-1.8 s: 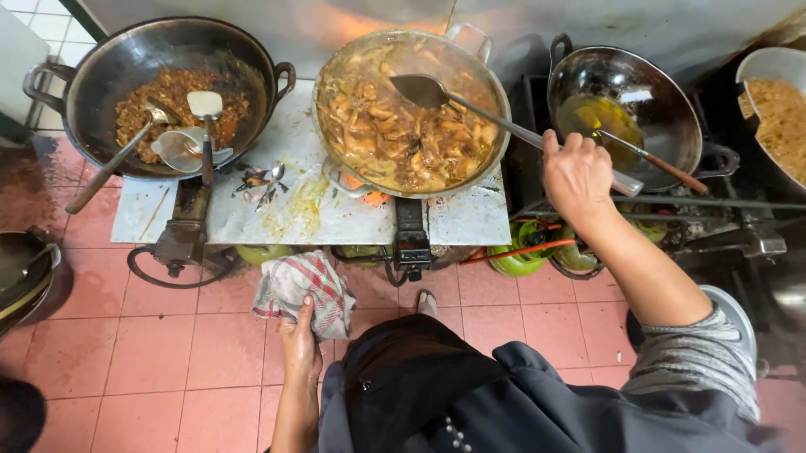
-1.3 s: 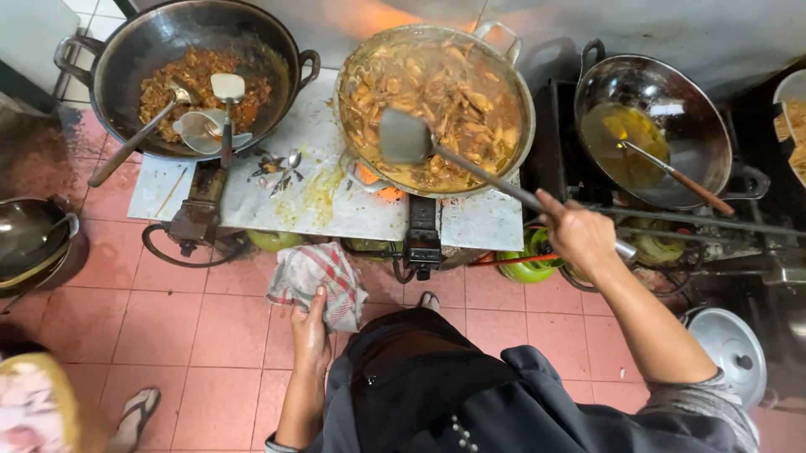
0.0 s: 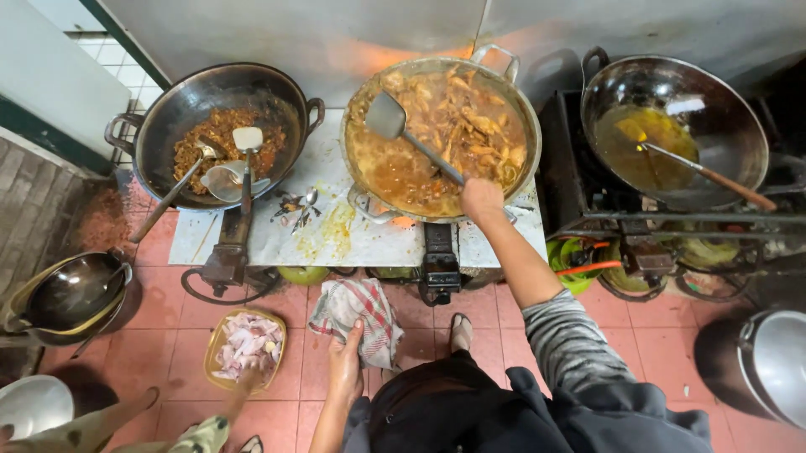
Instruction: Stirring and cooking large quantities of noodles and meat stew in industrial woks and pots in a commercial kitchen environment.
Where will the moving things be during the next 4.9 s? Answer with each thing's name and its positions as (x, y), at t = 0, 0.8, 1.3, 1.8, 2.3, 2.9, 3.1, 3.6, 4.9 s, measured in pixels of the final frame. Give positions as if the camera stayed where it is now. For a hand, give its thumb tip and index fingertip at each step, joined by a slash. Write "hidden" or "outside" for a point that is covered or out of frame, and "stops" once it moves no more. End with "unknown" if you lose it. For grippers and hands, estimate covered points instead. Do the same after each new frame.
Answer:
white cloth with red checks: (356, 318) (388, 369) (358, 332) (557, 288) (759, 268) (795, 235) outside (804, 230) (718, 89)
long all-metal spatula: (436, 159) (362, 280) (362, 229) (438, 215) hidden hidden hidden hidden hidden
left hand: (358, 323)/(363, 315) (386, 375)/(395, 370) (356, 339)/(360, 329) (556, 290)/(559, 284) (763, 271)/(756, 271) (799, 237)/(792, 243) outside outside/(804, 234) (733, 110)/(706, 100)
right hand: (468, 187)/(466, 177) (422, 315)/(416, 299) (399, 270)/(401, 269) (587, 337)/(588, 326) outside outside outside outside outside

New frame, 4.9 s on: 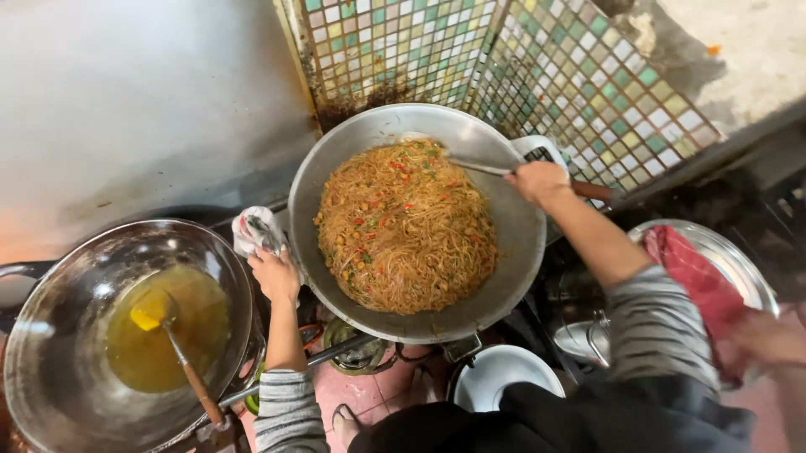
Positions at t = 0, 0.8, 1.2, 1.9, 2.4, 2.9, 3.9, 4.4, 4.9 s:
white cloth with red checks: (259, 234) (261, 234) (262, 232) (256, 245) (262, 237) (267, 229) (275, 225) (262, 240) (258, 246)
long metal spatula with dark wooden handle: (516, 175) (499, 219) (542, 199) (473, 218) (497, 229) (485, 252) (520, 239) (520, 239) (466, 241)
heap of fried noodles: (405, 226) (380, 246) (379, 235) (393, 233) (389, 232) (373, 242) (354, 250) (378, 233) (386, 228)
left hand: (285, 249)/(259, 246) (277, 241)/(247, 235) (274, 242)/(262, 248) (267, 253)/(249, 254) (273, 245)/(250, 238) (279, 241)/(258, 237) (285, 236)/(258, 230) (275, 248)/(265, 257) (268, 254)/(257, 258)
right hand: (505, 178)/(526, 183) (512, 232)/(513, 207) (536, 199)/(545, 193) (462, 218)/(469, 225) (494, 238)/(501, 232) (489, 265)/(500, 249) (524, 250)/(536, 246) (522, 238)/(542, 243) (455, 239)/(460, 241)

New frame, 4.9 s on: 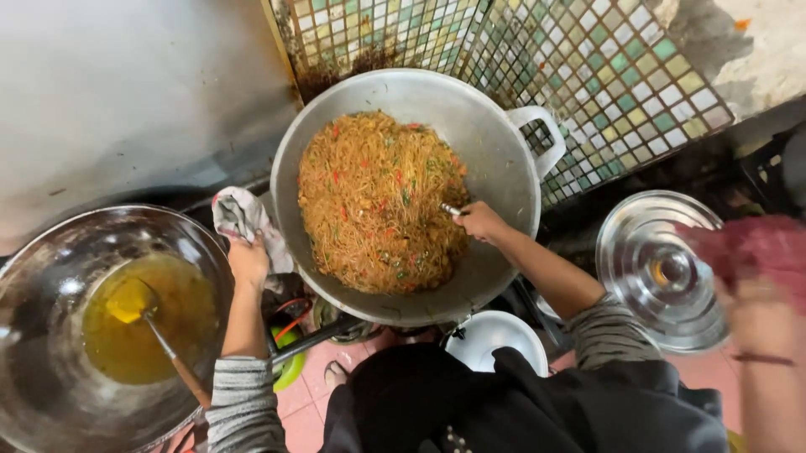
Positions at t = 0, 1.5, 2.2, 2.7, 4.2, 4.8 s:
white cloth with red checks: (247, 223) (263, 198) (261, 200) (250, 224) (263, 206) (259, 208)
long metal spatula with dark wooden handle: (466, 218) (477, 245) (548, 208) (503, 194) (503, 253) (539, 199)
heap of fried noodles: (382, 203) (353, 218) (368, 211) (385, 214) (356, 228) (369, 206)
left hand: (259, 231)/(247, 235) (272, 211)/(241, 202) (271, 211)/(240, 203) (262, 232)/(250, 223) (273, 218)/(241, 207) (270, 219)/(240, 208)
right hand: (454, 216)/(459, 217) (481, 263)/(486, 237) (547, 212)/(556, 203) (506, 199)/(515, 207) (510, 265)/(500, 235) (537, 198)/(546, 186)

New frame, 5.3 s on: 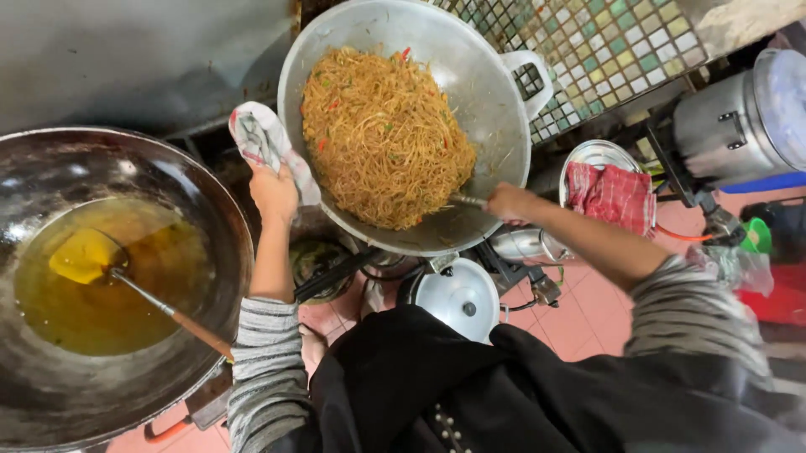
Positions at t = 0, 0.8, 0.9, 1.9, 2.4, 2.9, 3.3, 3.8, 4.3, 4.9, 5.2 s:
white cloth with red checks: (270, 146) (260, 151) (256, 153) (246, 154) (261, 141) (259, 142) (255, 142) (240, 151) (236, 160) (229, 154) (228, 151)
long metal spatula with dark wooden handle: (494, 205) (461, 191) (464, 193) (513, 217) (500, 183) (510, 164) (554, 161) (560, 128) (470, 68) (479, 93) (550, 100)
heap of fried noodles: (385, 138) (387, 132) (388, 136) (391, 143) (395, 150) (395, 159) (395, 159) (384, 143) (389, 144) (401, 146) (407, 143)
left hand: (284, 164)/(259, 158) (273, 164)/(244, 153) (270, 166)/(244, 161) (262, 165)/(236, 154) (273, 158)/(230, 143) (274, 158)/(234, 142) (269, 156)/(236, 144) (254, 161)/(224, 152) (253, 168)/(245, 170) (247, 161)/(233, 160) (247, 164)/(242, 165)
right hand: (482, 209)/(501, 220) (443, 191)/(453, 197) (448, 192)/(459, 201) (517, 235)/(521, 240) (502, 198)/(515, 189) (521, 175)/(507, 141) (557, 171)/(544, 142) (566, 136)/(570, 140) (474, 76)/(475, 62) (486, 104)/(496, 86) (560, 111)/(567, 88)

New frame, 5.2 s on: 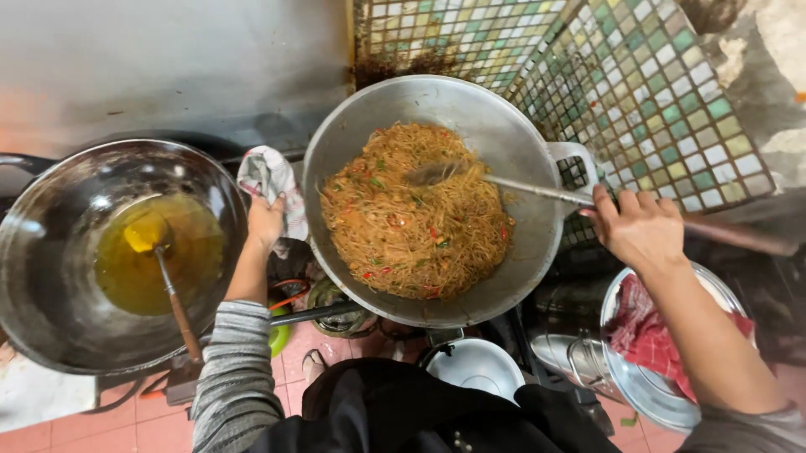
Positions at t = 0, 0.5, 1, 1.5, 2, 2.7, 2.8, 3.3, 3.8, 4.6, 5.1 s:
long metal spatula with dark wooden handle: (577, 199) (511, 130) (551, 165) (519, 181) (496, 207) (522, 242) (536, 249) (578, 233) (491, 229) (502, 251) (518, 253)
heap of fried noodles: (416, 211) (414, 212) (410, 211) (411, 207) (408, 204) (391, 218) (391, 221) (404, 209) (408, 206) (402, 210) (401, 208)
left hand: (282, 197)/(281, 197) (276, 202)/(273, 198) (279, 197)/(275, 194) (278, 194)/(278, 193) (280, 193)/(274, 193) (287, 190)/(269, 176) (292, 189)/(273, 176) (288, 193)/(270, 181) (286, 201)/(279, 196) (283, 197)/(272, 191) (288, 195)/(279, 192)
right hand: (586, 213)/(598, 190) (504, 140)/(520, 135) (545, 177)/(564, 157) (505, 183)/(521, 197) (494, 211)/(499, 215) (520, 256)/(535, 232) (533, 260)/(551, 238) (577, 235)/(589, 225) (478, 222)/(493, 232) (498, 255)/(503, 251) (514, 258)/(518, 259)

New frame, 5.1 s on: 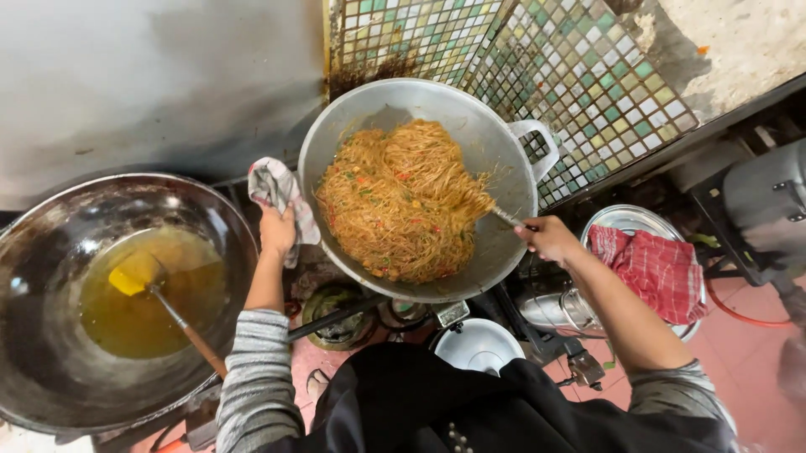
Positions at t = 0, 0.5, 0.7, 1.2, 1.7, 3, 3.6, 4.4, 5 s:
white cloth with red checks: (281, 195) (289, 186) (290, 186) (287, 181) (285, 179) (264, 201) (260, 195) (266, 195) (276, 195)
long metal spatula with dark wooden handle: (516, 224) (514, 223) (525, 217) (551, 201) (552, 178) (448, 137) (537, 162) (559, 223) (397, 256)
heap of fried noodles: (402, 201) (392, 211) (389, 212) (392, 202) (389, 197) (397, 202) stops
left hand: (291, 205)/(279, 204) (297, 199)/(276, 191) (297, 197)/(283, 197) (298, 192)/(289, 198) (294, 188)/(274, 179) (278, 206)/(273, 206) (273, 202)/(267, 194) (278, 204)/(265, 200) (288, 202)/(284, 206)
right hand: (515, 229)/(516, 230) (511, 235)/(519, 221) (520, 227)/(525, 207) (546, 208)/(556, 197) (538, 185)/(550, 176) (461, 142)/(439, 126) (535, 164)/(537, 164) (565, 225)/(555, 226) (389, 257)/(387, 256)

